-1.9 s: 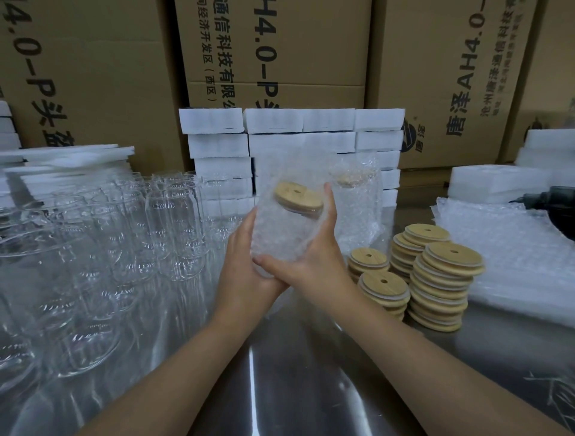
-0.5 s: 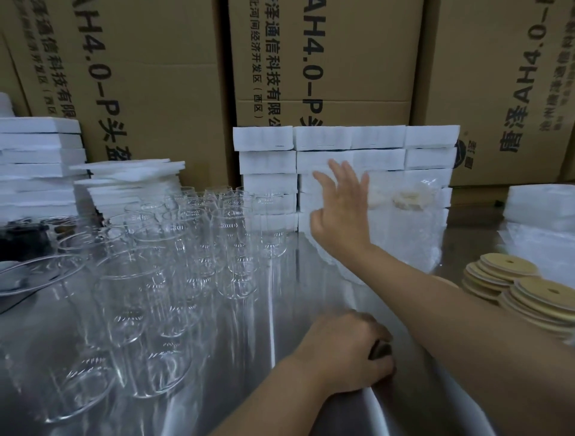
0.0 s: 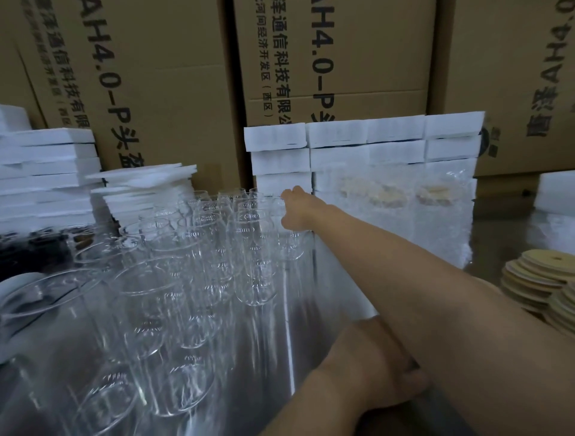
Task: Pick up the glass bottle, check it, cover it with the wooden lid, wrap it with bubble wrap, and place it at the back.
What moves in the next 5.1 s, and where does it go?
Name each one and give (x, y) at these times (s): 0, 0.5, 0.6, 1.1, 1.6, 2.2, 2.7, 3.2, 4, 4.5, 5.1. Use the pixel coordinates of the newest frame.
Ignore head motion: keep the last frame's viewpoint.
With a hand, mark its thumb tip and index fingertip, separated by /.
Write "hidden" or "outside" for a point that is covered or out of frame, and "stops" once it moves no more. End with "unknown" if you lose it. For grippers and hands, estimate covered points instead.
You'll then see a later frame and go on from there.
clear glass bottle: (287, 228) (326, 200) (336, 222) (366, 274) (375, 282) (382, 286) (389, 290) (389, 290) (365, 271) (370, 276) (383, 277)
right hand: (290, 215)/(286, 194) (322, 191)/(323, 184) (335, 214)/(339, 203) (369, 302)/(364, 296) (360, 312)/(385, 237) (372, 307)/(399, 252) (381, 294)/(412, 254) (417, 252)/(408, 252) (377, 296)/(385, 235) (371, 298)/(386, 238) (422, 269)/(404, 233)

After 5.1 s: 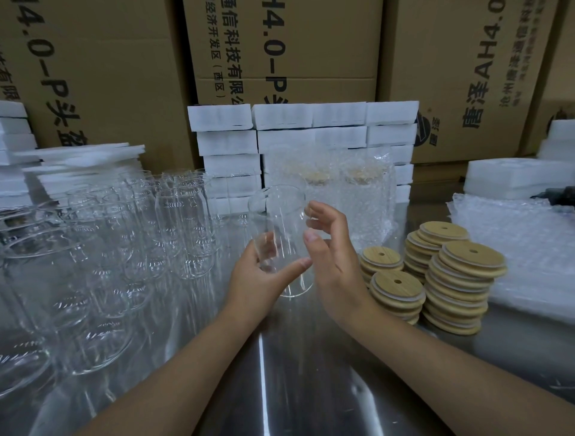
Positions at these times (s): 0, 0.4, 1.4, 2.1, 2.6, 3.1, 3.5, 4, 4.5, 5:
clear glass bottle: (283, 241) (274, 248) (282, 257) (301, 249) (304, 252) (304, 253) (303, 252) (303, 251) (289, 256) (300, 252)
left hand: (308, 262)/(281, 231) (278, 230)/(283, 245) (258, 236)/(293, 240) (272, 233)/(316, 258) (273, 234)/(316, 265) (275, 236)/(317, 268) (274, 237)/(319, 267) (274, 236)/(313, 265) (263, 228)/(281, 238) (299, 247)/(298, 233)
right hand: (309, 231)/(304, 203) (295, 239)/(282, 229) (259, 275)/(281, 216) (276, 251)/(302, 218) (284, 241)/(307, 218) (295, 232)/(306, 217) (302, 227)/(306, 217) (321, 221)/(306, 217) (308, 230)/(298, 220) (313, 224)/(318, 197)

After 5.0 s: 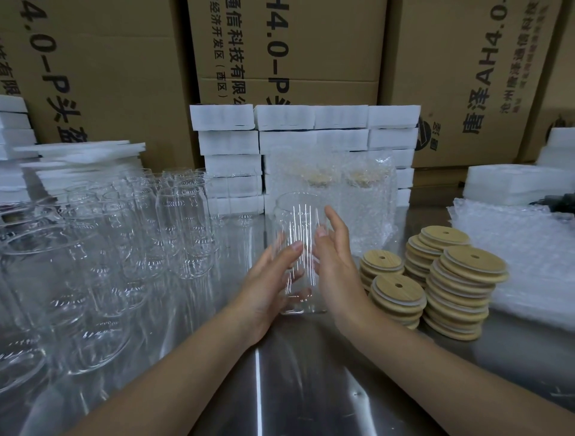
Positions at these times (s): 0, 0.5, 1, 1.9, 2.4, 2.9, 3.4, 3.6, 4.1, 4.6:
clear glass bottle: (301, 253) (315, 249) (311, 247) (320, 245) (316, 245) (318, 245) (304, 257) (302, 257) (274, 249) (284, 252)
round wooden lid: (382, 260) (382, 260) (382, 260) (382, 260) (382, 260) (382, 260) (382, 260) (382, 260) (375, 250) (367, 246)
left hand: (301, 249)/(299, 235) (324, 252)/(315, 237) (314, 249)/(289, 221) (316, 240)/(303, 233) (299, 242)/(303, 232) (295, 238)/(324, 247) (313, 240)/(328, 252) (312, 248)/(311, 249) (290, 246)/(276, 239) (301, 253)/(280, 234)
right hand: (315, 226)/(320, 199) (329, 217)/(341, 197) (322, 218)/(336, 194) (310, 221)/(346, 185) (316, 223)/(320, 210) (311, 228)/(320, 211) (303, 223)/(316, 208) (328, 213)/(318, 226) (357, 258)/(358, 239) (343, 248)/(352, 221)

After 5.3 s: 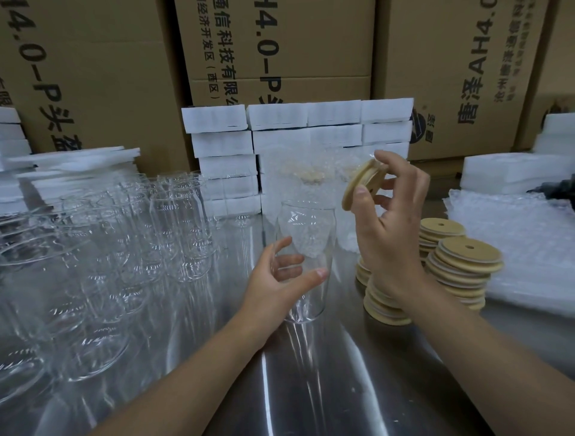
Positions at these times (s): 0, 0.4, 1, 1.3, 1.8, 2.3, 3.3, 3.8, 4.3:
clear glass bottle: (305, 261) (313, 261) (311, 263) (314, 264) (313, 265) (314, 266) (316, 266) (317, 267) (284, 240)
round wooden lid: (362, 183) (348, 181) (317, 201) (318, 205) (317, 208) (320, 209) (327, 208) (326, 207) (280, 181)
bubble wrap bag: (512, 234) (512, 234) (512, 234) (512, 234) (512, 234) (512, 234) (512, 234) (521, 228) (408, 213)
left hand: (324, 273)/(296, 234) (332, 282)/(303, 235) (332, 282)/(302, 236) (333, 285)/(304, 237) (333, 284)/(304, 238) (332, 285)/(305, 239) (331, 287)/(307, 241) (333, 288)/(308, 241) (313, 252)/(270, 215)
right hand: (362, 185)/(376, 151) (347, 190)/(364, 168) (339, 204)/(328, 191) (354, 198)/(320, 191) (349, 205)/(318, 194) (360, 211)/(329, 187) (385, 167)/(365, 161) (492, 228)/(506, 214) (377, 184)/(387, 192)

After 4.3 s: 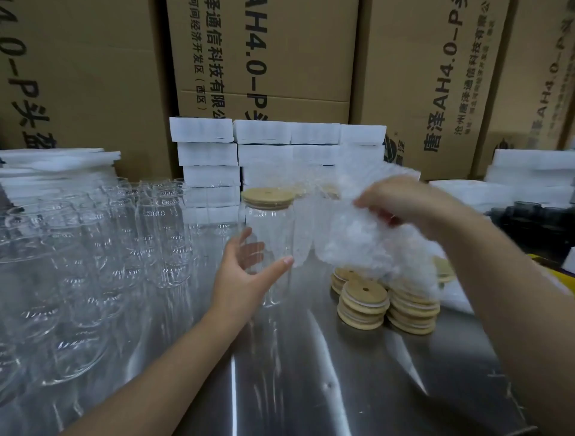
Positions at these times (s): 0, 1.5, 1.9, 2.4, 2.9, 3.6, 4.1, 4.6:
clear glass bottle: (267, 249) (236, 239) (264, 241) (274, 253) (299, 245) (312, 246) (303, 249) (304, 242)
round wooden lid: (269, 196) (215, 183) (265, 193) (280, 213) (323, 201) (332, 194) (314, 199) (335, 199)
bubble wrap bag: (377, 229) (283, 297) (287, 284) (284, 287) (288, 277) (290, 269) (284, 264) (285, 260)
left hand: (294, 261)/(254, 226) (266, 239)/(235, 222) (292, 261)/(247, 222) (304, 274)/(252, 230) (281, 281)/(267, 232) (269, 282)/(268, 257) (251, 261)/(258, 246) (294, 308)/(259, 238)
right hand: (352, 202)/(360, 210) (274, 281)/(271, 294) (282, 263)/(275, 271) (273, 237)/(278, 235) (292, 226)/(318, 223) (307, 223)/(331, 212) (284, 236)/(323, 215) (300, 226)/(343, 207)

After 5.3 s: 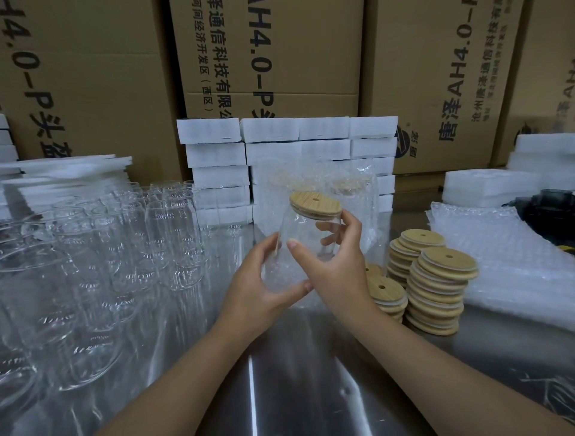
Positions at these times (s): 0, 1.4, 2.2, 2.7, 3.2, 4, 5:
clear glass bottle: (304, 247) (270, 264) (296, 254) (285, 245) (260, 246) (267, 248) (275, 253)
round wooden lid: (315, 203) (269, 211) (296, 207) (287, 216) (283, 228) (294, 235) (310, 242)
bubble wrap bag: (295, 270) (275, 273) (297, 255) (285, 243) (261, 246) (268, 246) (275, 250)
left hand: (316, 284)/(281, 233) (270, 243)/(221, 205) (313, 290)/(294, 252) (313, 280)/(270, 229) (277, 268)/(231, 214) (283, 278)/(245, 215) (289, 285)/(264, 214)
right hand: (290, 242)/(331, 206) (260, 301)/(284, 232) (281, 253)/(309, 201) (273, 264)/(309, 193) (289, 252)/(303, 259) (296, 248)/(294, 204) (296, 234)/(323, 185)

